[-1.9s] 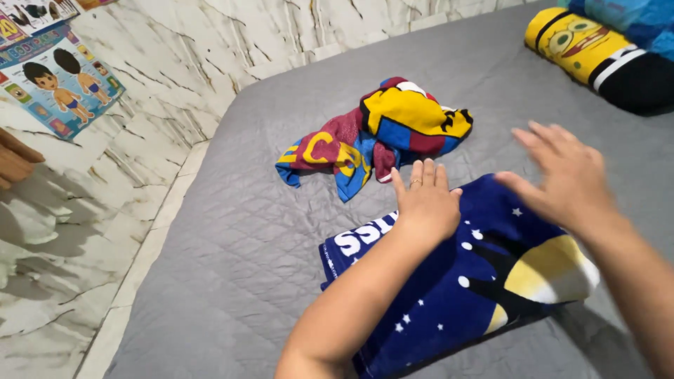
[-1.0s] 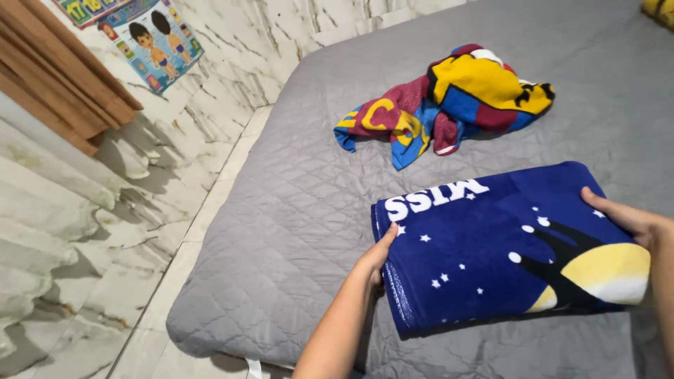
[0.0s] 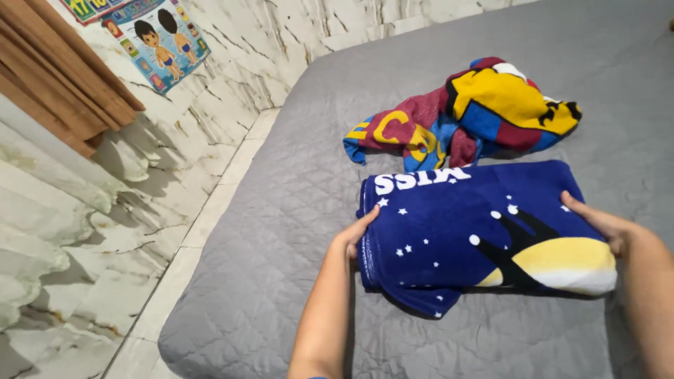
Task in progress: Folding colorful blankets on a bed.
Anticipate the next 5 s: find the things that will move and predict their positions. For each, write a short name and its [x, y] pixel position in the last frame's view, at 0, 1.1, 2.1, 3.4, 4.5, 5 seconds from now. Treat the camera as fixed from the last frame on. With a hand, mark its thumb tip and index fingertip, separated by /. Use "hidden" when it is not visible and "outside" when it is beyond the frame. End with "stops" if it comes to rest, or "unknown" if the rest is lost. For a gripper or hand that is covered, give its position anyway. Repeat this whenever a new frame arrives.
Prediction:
navy blanket with crown and stars: [484, 232] [492, 185] [428, 243] [559, 256] stops
left hand: [378, 205]/[388, 220] [355, 190]/[372, 200] [329, 240]/[345, 244] [446, 206]/[403, 173] [520, 199]/[494, 178] [509, 191]/[474, 186]
right hand: [561, 192]/[551, 221] [542, 115]/[545, 131] [496, 192]/[490, 197] [574, 211]/[597, 186] [532, 224]/[550, 212] [558, 202]/[579, 187]

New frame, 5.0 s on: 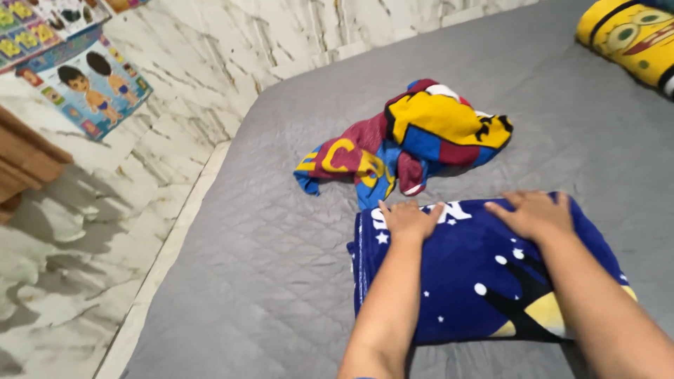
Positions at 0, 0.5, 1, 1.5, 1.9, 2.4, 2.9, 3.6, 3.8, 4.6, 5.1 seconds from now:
navy blanket with crown and stars: [479, 272] [473, 258] [448, 279] [442, 281] [433, 290] [432, 287] [442, 286] [450, 274] [443, 276] [476, 281] [470, 261]
left hand: [442, 206]/[413, 204] [337, 214]/[330, 224] [353, 295]/[348, 311] [360, 323]/[350, 324] [374, 300]/[367, 292] [370, 283]/[371, 273] [378, 280]/[372, 277] [392, 337]/[378, 333] [360, 330]/[356, 326] [438, 207]/[412, 183] [374, 218]/[348, 241]
right hand: [487, 212]/[504, 194] [558, 217]/[558, 234] [486, 222]/[503, 198] [491, 211]/[515, 194] [467, 215]/[480, 209] [447, 230]/[451, 222] [450, 231]/[455, 224] [449, 217]/[456, 211] [448, 216]/[455, 210] [463, 208]/[481, 193] [552, 202]/[560, 226]

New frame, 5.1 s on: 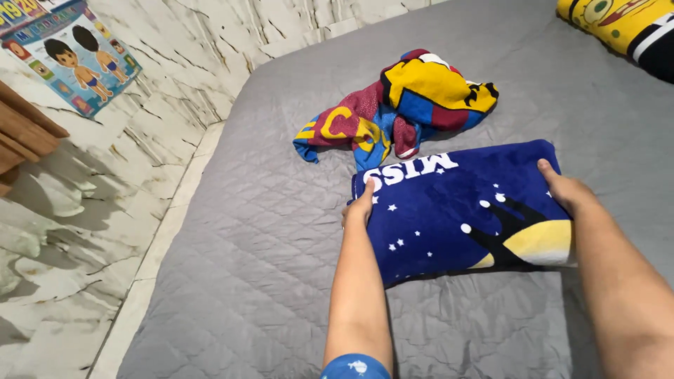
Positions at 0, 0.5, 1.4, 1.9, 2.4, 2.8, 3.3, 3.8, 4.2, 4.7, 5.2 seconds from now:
navy blanket with crown and stars: [465, 211] [482, 241] [476, 210] [495, 222] [535, 240] [546, 236] [527, 239] [516, 240] [515, 236] [520, 236] [516, 245]
left hand: [375, 180]/[349, 206] [375, 212]/[384, 224] [370, 195]/[384, 214] [392, 211]/[400, 229] [426, 231]/[437, 241] [431, 237]/[429, 222] [405, 217]/[429, 221] [416, 192]/[432, 197] [412, 177]/[428, 175] [399, 177]/[392, 172] [409, 206]/[411, 226]
right hand: [542, 160]/[549, 184] [545, 203]/[536, 228] [550, 178]/[538, 202] unknown

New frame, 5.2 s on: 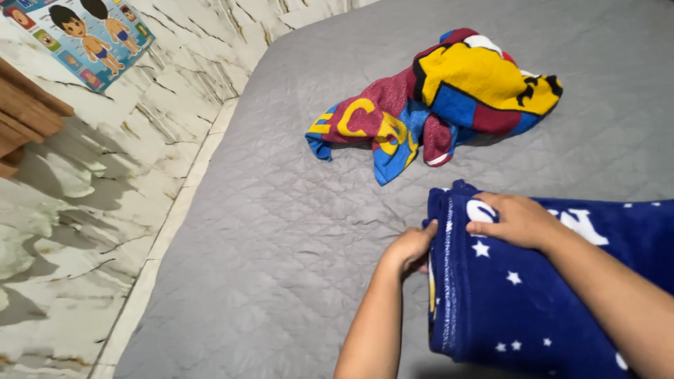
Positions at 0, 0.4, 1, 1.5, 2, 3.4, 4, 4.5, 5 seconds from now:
navy blanket with crown and stars: [574, 286] [563, 295] [585, 276] [598, 276] [606, 279] [545, 289] outside outside outside
left hand: [438, 223]/[439, 246] [426, 230]/[430, 227] [439, 240]/[461, 261] [445, 231]/[465, 246] [423, 224]/[390, 203] [402, 241]/[416, 255] [648, 193]/[647, 213] outside outside
right hand: [469, 231]/[475, 200] [462, 235]/[476, 193] [431, 309]/[431, 258] [440, 323]/[437, 315] [614, 234]/[645, 201] outside/[652, 252] outside outside outside

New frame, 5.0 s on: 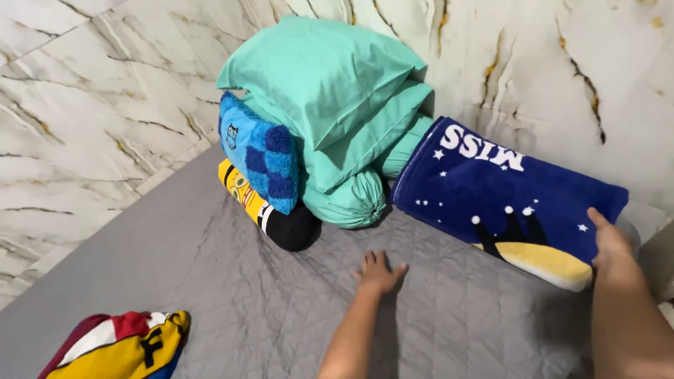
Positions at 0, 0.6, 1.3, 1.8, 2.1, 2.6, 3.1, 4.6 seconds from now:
navy blanket with crown and stars: [508, 202] [519, 187] [464, 179] hidden hidden hidden hidden hidden
maroon, blue and yellow blanket: [121, 347] [121, 347] [121, 347] [121, 347] [129, 345] [136, 361] outside outside
left hand: [405, 266]/[380, 249] [402, 278]/[383, 253] [329, 305]/[310, 294] outside outside outside outside outside
right hand: [585, 207]/[595, 221] [620, 188]/[625, 194] [371, 281]/[379, 252] [292, 354]/[290, 319] [290, 344]/[285, 310] [287, 330]/[283, 299] outside outside

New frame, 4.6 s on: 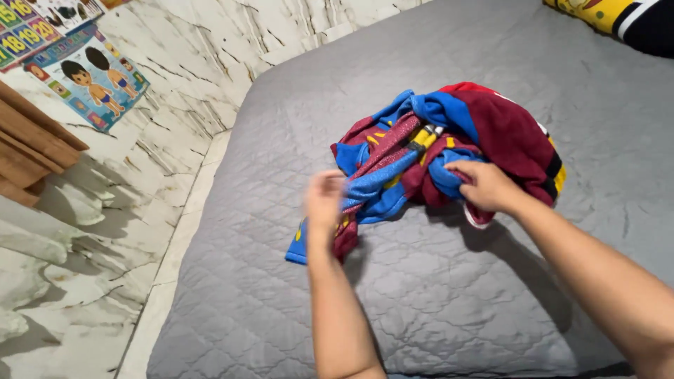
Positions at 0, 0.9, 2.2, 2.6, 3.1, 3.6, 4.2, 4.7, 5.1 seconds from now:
maroon, blue and yellow blanket: [437, 158] [442, 210] [457, 178] [462, 167] [480, 157] [481, 157] [488, 158] stops
left hand: [342, 183]/[339, 176] [238, 195]/[241, 197] [366, 204]/[354, 189] [437, 232]/[425, 210] [387, 216]/[379, 207] [428, 216]/[415, 184] [420, 199]/[419, 201] [513, 220]/[507, 191] [538, 204]/[536, 202]
right hand: [464, 190]/[449, 168] [629, 141]/[633, 123] [473, 210]/[467, 163] [536, 193]/[512, 185] [629, 152]/[619, 143] [502, 204]/[498, 200] outside [578, 188]/[557, 161] [540, 214]/[534, 190]

